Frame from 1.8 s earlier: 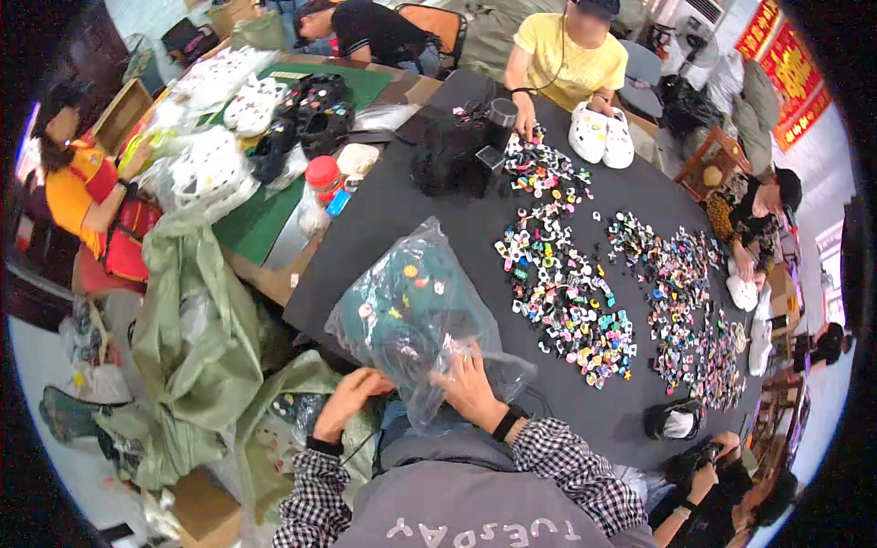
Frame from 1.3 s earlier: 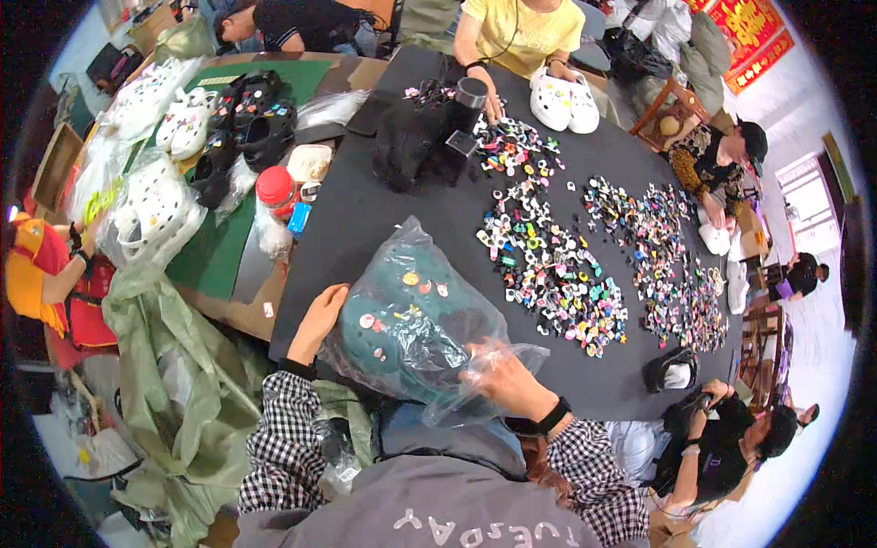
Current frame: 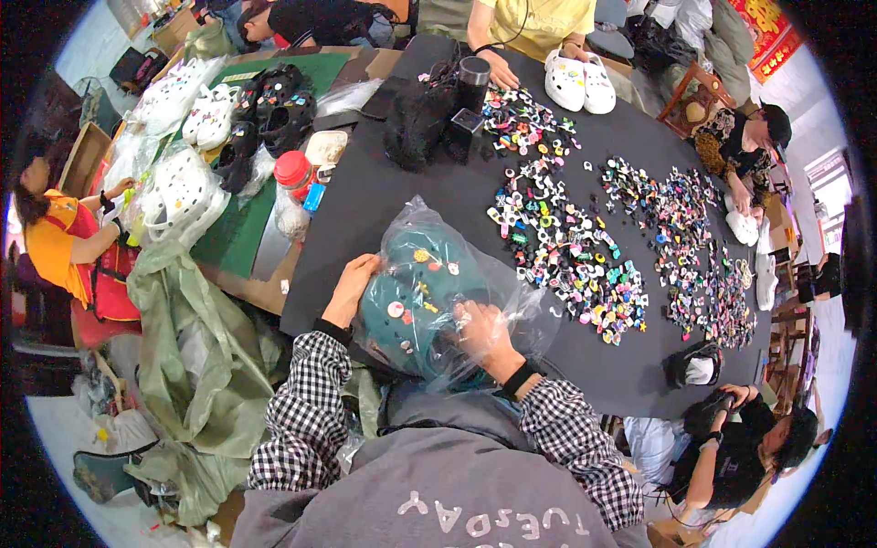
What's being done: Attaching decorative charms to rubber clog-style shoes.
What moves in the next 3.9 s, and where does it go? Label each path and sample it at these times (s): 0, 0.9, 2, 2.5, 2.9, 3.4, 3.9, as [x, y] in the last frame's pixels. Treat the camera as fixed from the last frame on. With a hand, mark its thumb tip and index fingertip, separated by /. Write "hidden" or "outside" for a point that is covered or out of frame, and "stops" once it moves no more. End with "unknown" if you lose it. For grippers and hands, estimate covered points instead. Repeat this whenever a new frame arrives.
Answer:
clear plastic bag: [441, 295] [391, 285] [244, 92] [270, 112] stops
teal rubber clog: [407, 326] [541, 363] [500, 363] [422, 285] [391, 296] [404, 295] [426, 301]
teal rubber clog: [438, 277] [584, 309] [537, 315] [488, 274] [469, 296] [469, 313] [494, 321]
round yellow charm: [421, 255] [573, 283] [517, 290] [479, 233] [466, 256] [470, 274] [502, 286]
round white and pink charm: [395, 310] [549, 325] [497, 329] [432, 236] [390, 255] [408, 254] [439, 261]
left hand: [377, 261]/[385, 265] [280, 275]/[280, 268] [250, 176]/[236, 162] [345, 269]/[355, 260] [375, 319]/[364, 293] [383, 302]/[378, 282] [401, 306]/[397, 279]
right hand: [448, 334]/[458, 312] [581, 367]/[595, 357] [540, 368]/[553, 360] [456, 312]/[474, 302] [471, 316]/[498, 281] [475, 345]/[505, 299] [493, 361]/[526, 316]

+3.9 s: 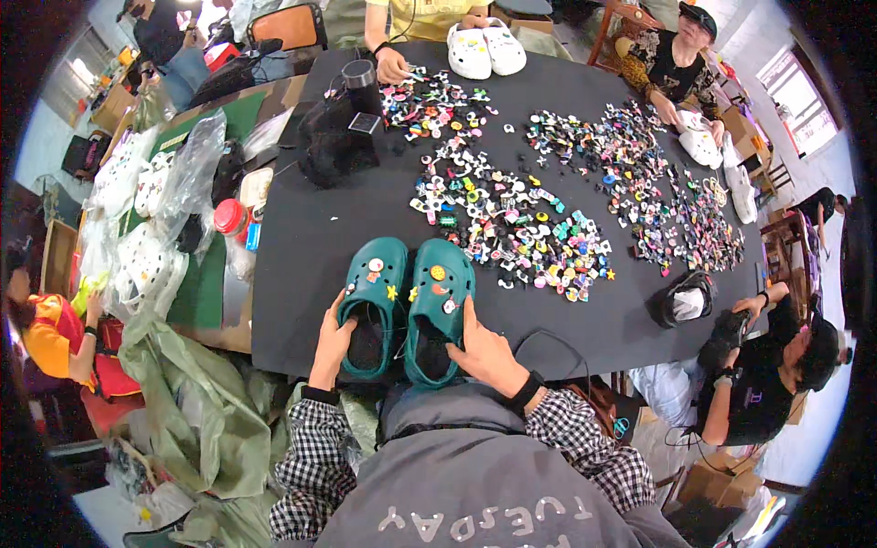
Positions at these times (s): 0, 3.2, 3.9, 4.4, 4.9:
teal rubber clog: [438, 310] [457, 302] stops
round yellow charm: [437, 273] [455, 263] stops
right hand: [452, 349]/[474, 296] [779, 320]/[787, 306] [547, 249]/[568, 206] [777, 290]/[794, 269] [687, 264]/[710, 227]

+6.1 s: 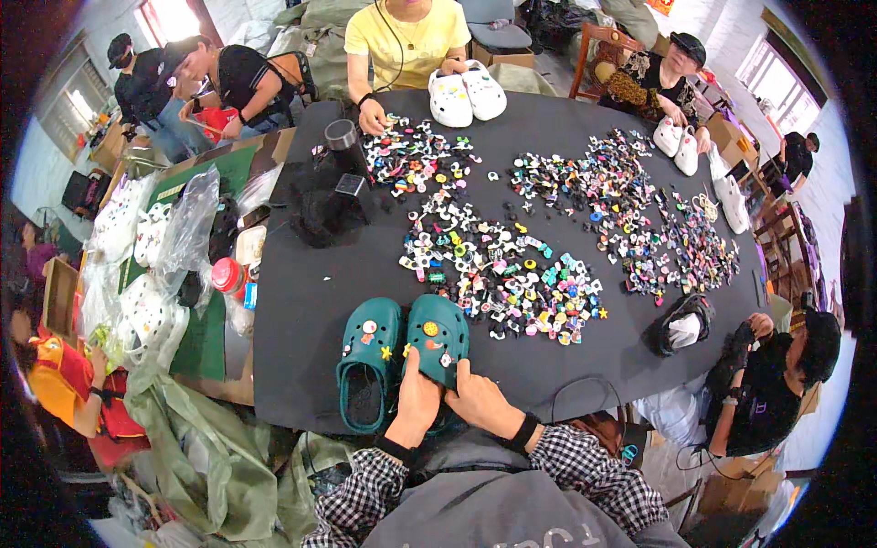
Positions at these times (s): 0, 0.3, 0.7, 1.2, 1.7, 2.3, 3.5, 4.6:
right hand: [448, 391]/[465, 371] [460, 392]/[469, 379] [454, 392]/[468, 377] [441, 388]/[460, 366] [457, 382]/[466, 364] [447, 381]/[460, 364] [442, 360]/[446, 344] [435, 353]/[443, 348]

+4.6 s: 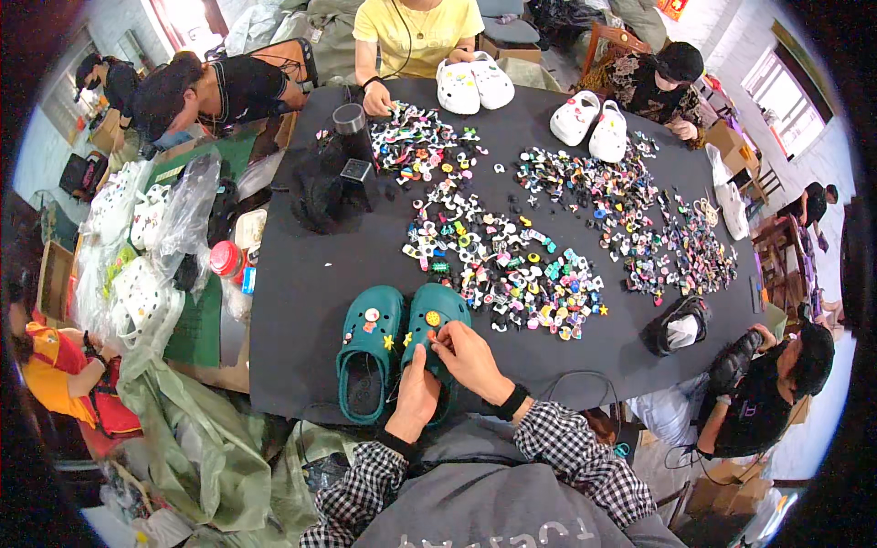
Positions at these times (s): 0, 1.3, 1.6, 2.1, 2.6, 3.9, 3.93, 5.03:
left hand: [416, 346]/[436, 343] [416, 346]/[434, 341] [415, 347]/[432, 346] [413, 350]/[427, 347] [410, 340]/[427, 345] [408, 340]/[429, 335] [405, 341]/[430, 326] [391, 345]/[408, 352]
right hand: [437, 343]/[446, 338] [433, 345]/[442, 338] [432, 345]/[438, 330] [436, 339]/[441, 331] [438, 334]/[422, 316] [414, 320]/[429, 307] [412, 319]/[427, 304] [430, 318]/[442, 327]

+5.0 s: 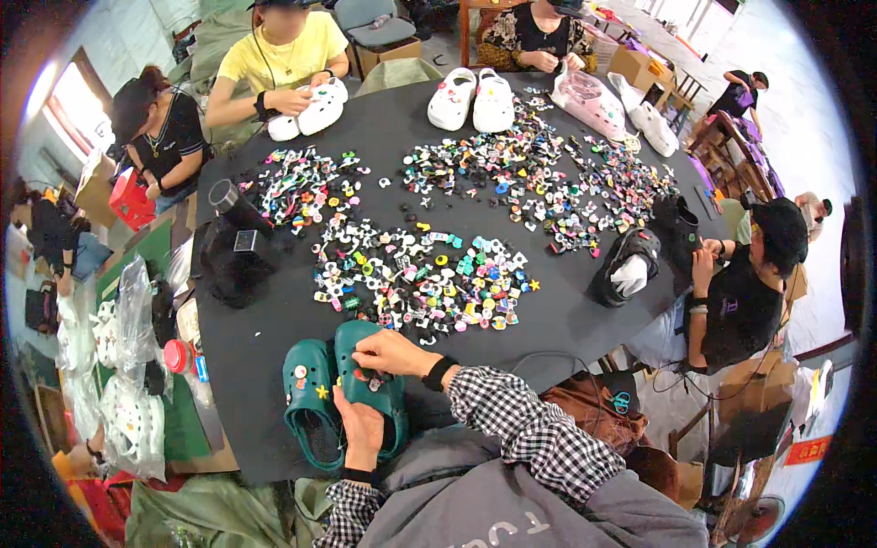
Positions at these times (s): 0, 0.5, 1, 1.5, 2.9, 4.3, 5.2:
left hand: [335, 390]/[352, 391] [333, 396]/[355, 386] [338, 432]/[351, 417] [295, 402]/[307, 391] [298, 394]/[300, 385] [293, 396]/[304, 383] [290, 397]/[302, 382]
right hand: [356, 356]/[372, 359] [372, 334]/[363, 349] [349, 334]/[336, 329] [297, 369]/[322, 365] [313, 368]/[314, 364] [631, 284]/[624, 276] [522, 300]/[523, 297]

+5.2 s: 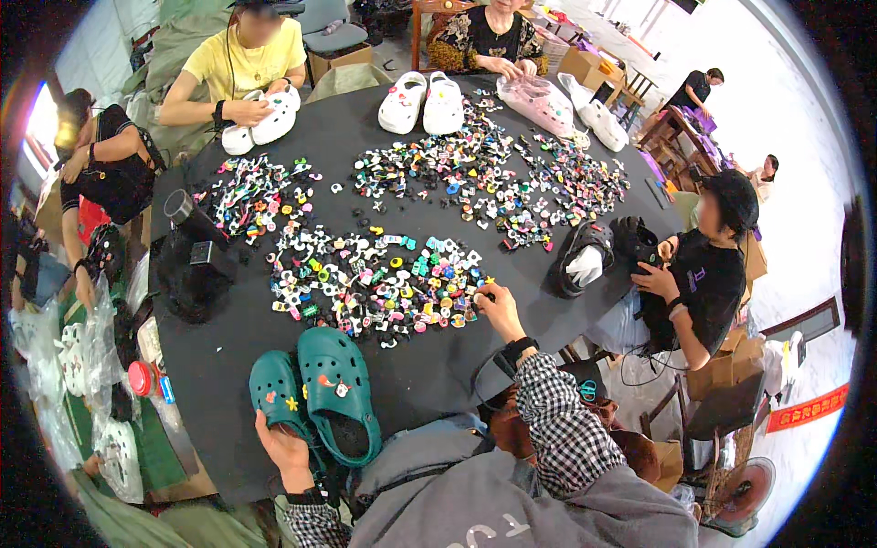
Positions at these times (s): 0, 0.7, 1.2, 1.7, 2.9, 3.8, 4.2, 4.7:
right hand: [480, 296]/[481, 293] [492, 298]/[488, 286] [491, 295]/[493, 290] [484, 295]/[486, 293] [441, 307]/[442, 294] [451, 293]/[451, 288] [436, 281]/[432, 282] [441, 284]/[441, 281]

